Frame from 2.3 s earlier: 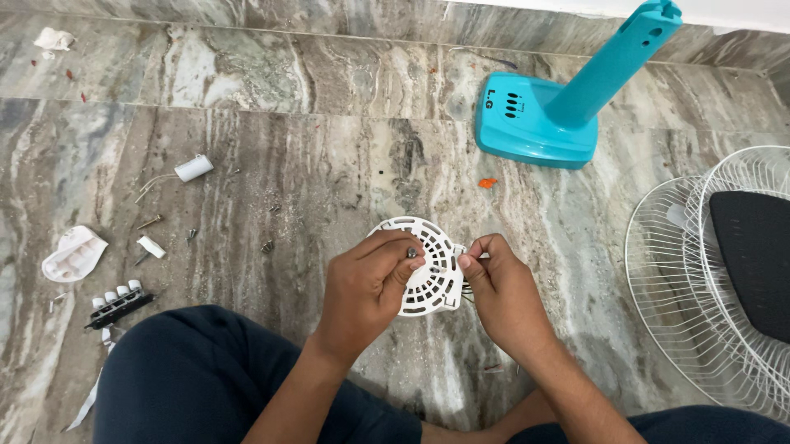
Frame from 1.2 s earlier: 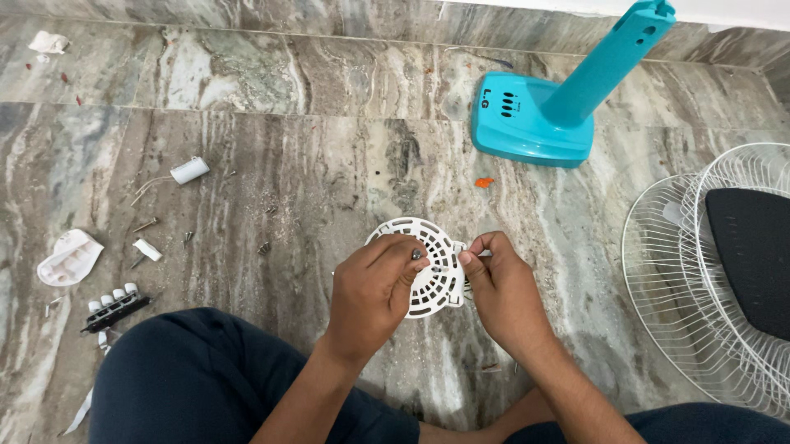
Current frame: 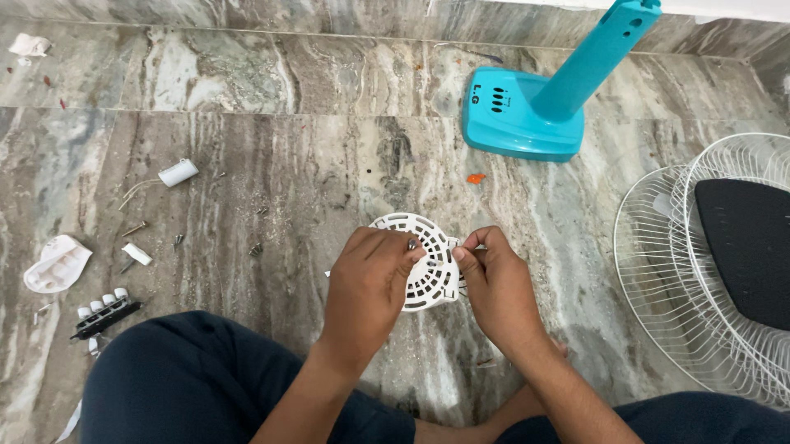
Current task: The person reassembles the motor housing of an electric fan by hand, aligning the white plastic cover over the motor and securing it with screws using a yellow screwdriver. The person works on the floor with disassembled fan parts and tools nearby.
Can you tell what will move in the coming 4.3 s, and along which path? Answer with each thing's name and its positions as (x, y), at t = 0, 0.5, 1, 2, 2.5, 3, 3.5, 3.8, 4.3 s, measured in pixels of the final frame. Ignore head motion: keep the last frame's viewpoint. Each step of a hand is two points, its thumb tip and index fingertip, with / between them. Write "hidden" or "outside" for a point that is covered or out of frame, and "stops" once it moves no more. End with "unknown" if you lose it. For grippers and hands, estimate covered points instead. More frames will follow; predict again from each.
left hand: (419, 253)/(413, 245) (416, 274)/(412, 261) (417, 265)/(412, 249) (424, 263)/(415, 250) stops
right hand: (457, 250)/(465, 252) (455, 252)/(464, 254) (456, 251)/(466, 254) (475, 242)/(485, 245) (435, 275)/(441, 264) (443, 261)/(444, 250) (430, 274)/(440, 270) (449, 288)/(436, 272) (476, 263)/(469, 239)

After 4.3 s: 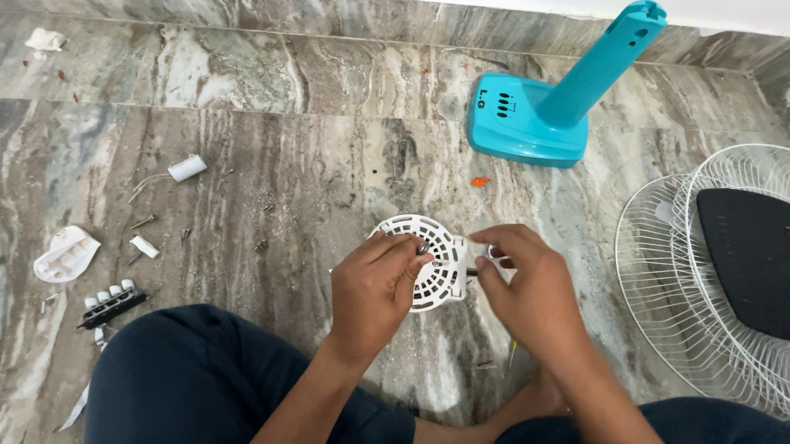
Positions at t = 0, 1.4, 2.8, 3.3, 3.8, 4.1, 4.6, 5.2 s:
yellow screwdriver: (512, 350) (519, 327) (463, 245) stops
right hand: (481, 260)/(474, 236) (515, 301)/(552, 278) (465, 250)/(484, 216) (469, 247)/(490, 225) (478, 246)/(482, 217) (475, 241)/(486, 212) (473, 247)/(474, 214) (472, 238)/(481, 209)

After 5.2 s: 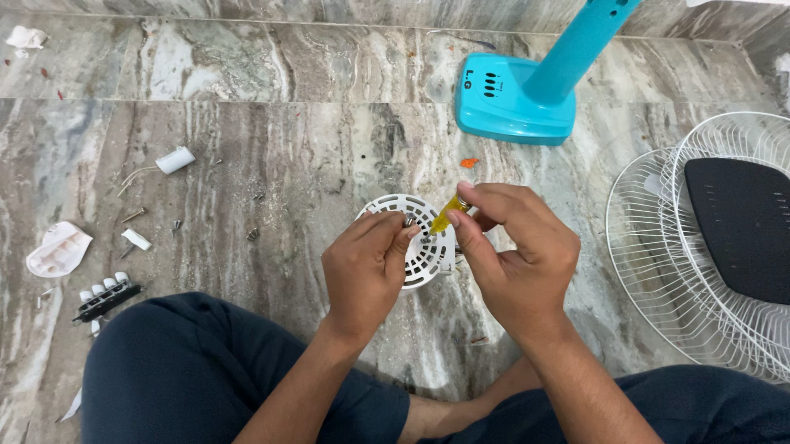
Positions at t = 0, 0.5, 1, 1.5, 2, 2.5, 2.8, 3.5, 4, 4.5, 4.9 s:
right hand: (456, 215)/(464, 184) (457, 214)/(467, 184) (454, 214)/(458, 187) (462, 218)/(465, 189) (462, 217)/(461, 187) (458, 213)/(466, 182) (450, 216)/(458, 187) (448, 214)/(461, 188) (446, 215)/(459, 186) (441, 220)/(453, 183) (450, 221)/(440, 179)

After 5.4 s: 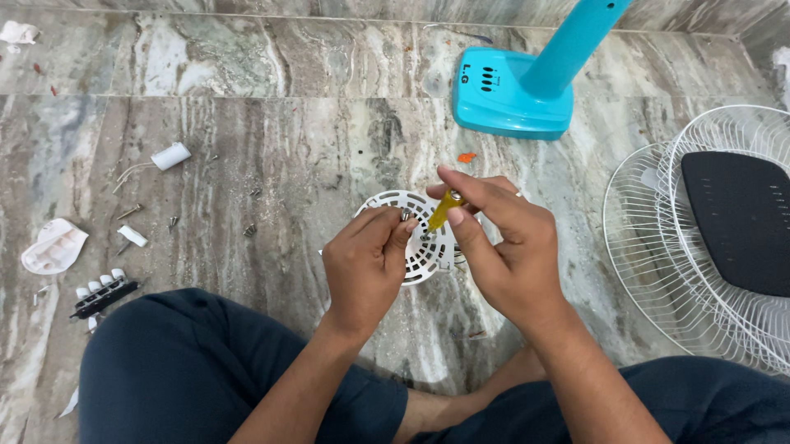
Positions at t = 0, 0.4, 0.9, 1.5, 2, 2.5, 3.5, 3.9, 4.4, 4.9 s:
right hand: (447, 215)/(442, 173) (444, 215)/(458, 170) (441, 214)/(445, 179) (451, 204)/(455, 172) (447, 212)/(445, 177) (460, 212)/(449, 178) stops

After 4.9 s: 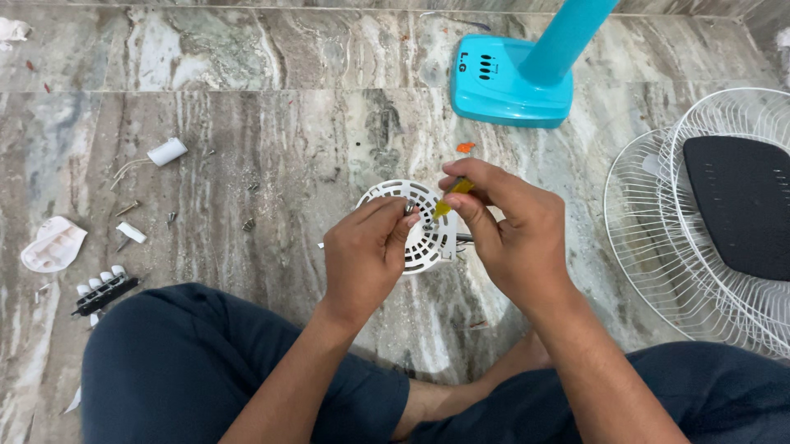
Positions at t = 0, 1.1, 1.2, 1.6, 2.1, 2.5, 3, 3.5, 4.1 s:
right hand: (447, 200)/(451, 164) (440, 205)/(442, 146) (449, 200)/(443, 144) (442, 201)/(451, 161) (439, 206)/(432, 160) (428, 202)/(445, 167) (443, 201)/(432, 154) (442, 200)/(443, 160) (445, 196)/(452, 161)

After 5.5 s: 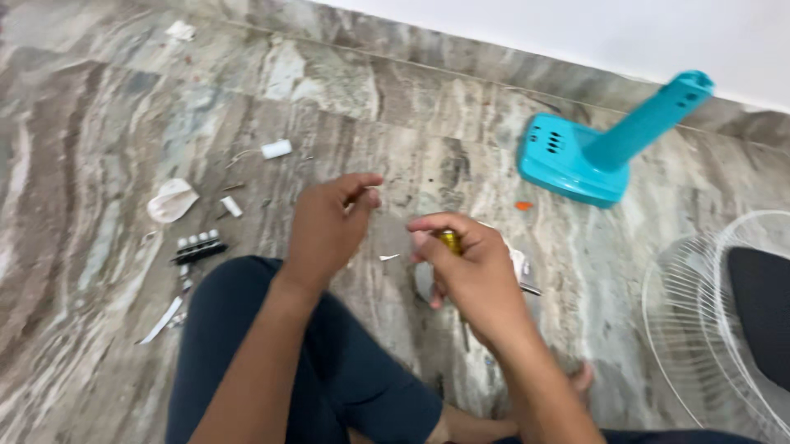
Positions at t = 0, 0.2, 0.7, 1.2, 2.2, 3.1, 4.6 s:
white fan motor housing with slotted cover: (509, 265) (509, 265) (509, 265) (509, 265) (482, 250) (490, 259) (494, 260)
yellow screwdriver: (452, 247) (376, 234) (357, 223) (358, 220) (544, 275) (554, 277) (519, 296)
small metal screw: hidden hidden (332, 221) (337, 223) (510, 263) (520, 265) hidden
left hand: (373, 195)/(375, 182) (297, 202)/(297, 193) (302, 201)/(299, 197) (315, 201)/(310, 198) (466, 286)/(473, 225) (476, 291)/(484, 232) (483, 296)/(491, 234)
right hand: (419, 237)/(410, 230) (344, 230)/(341, 225) (348, 229)/(342, 212) (343, 226)/(348, 220) (514, 269)/(521, 267) (522, 275)/(530, 265) (509, 286)/(512, 277)

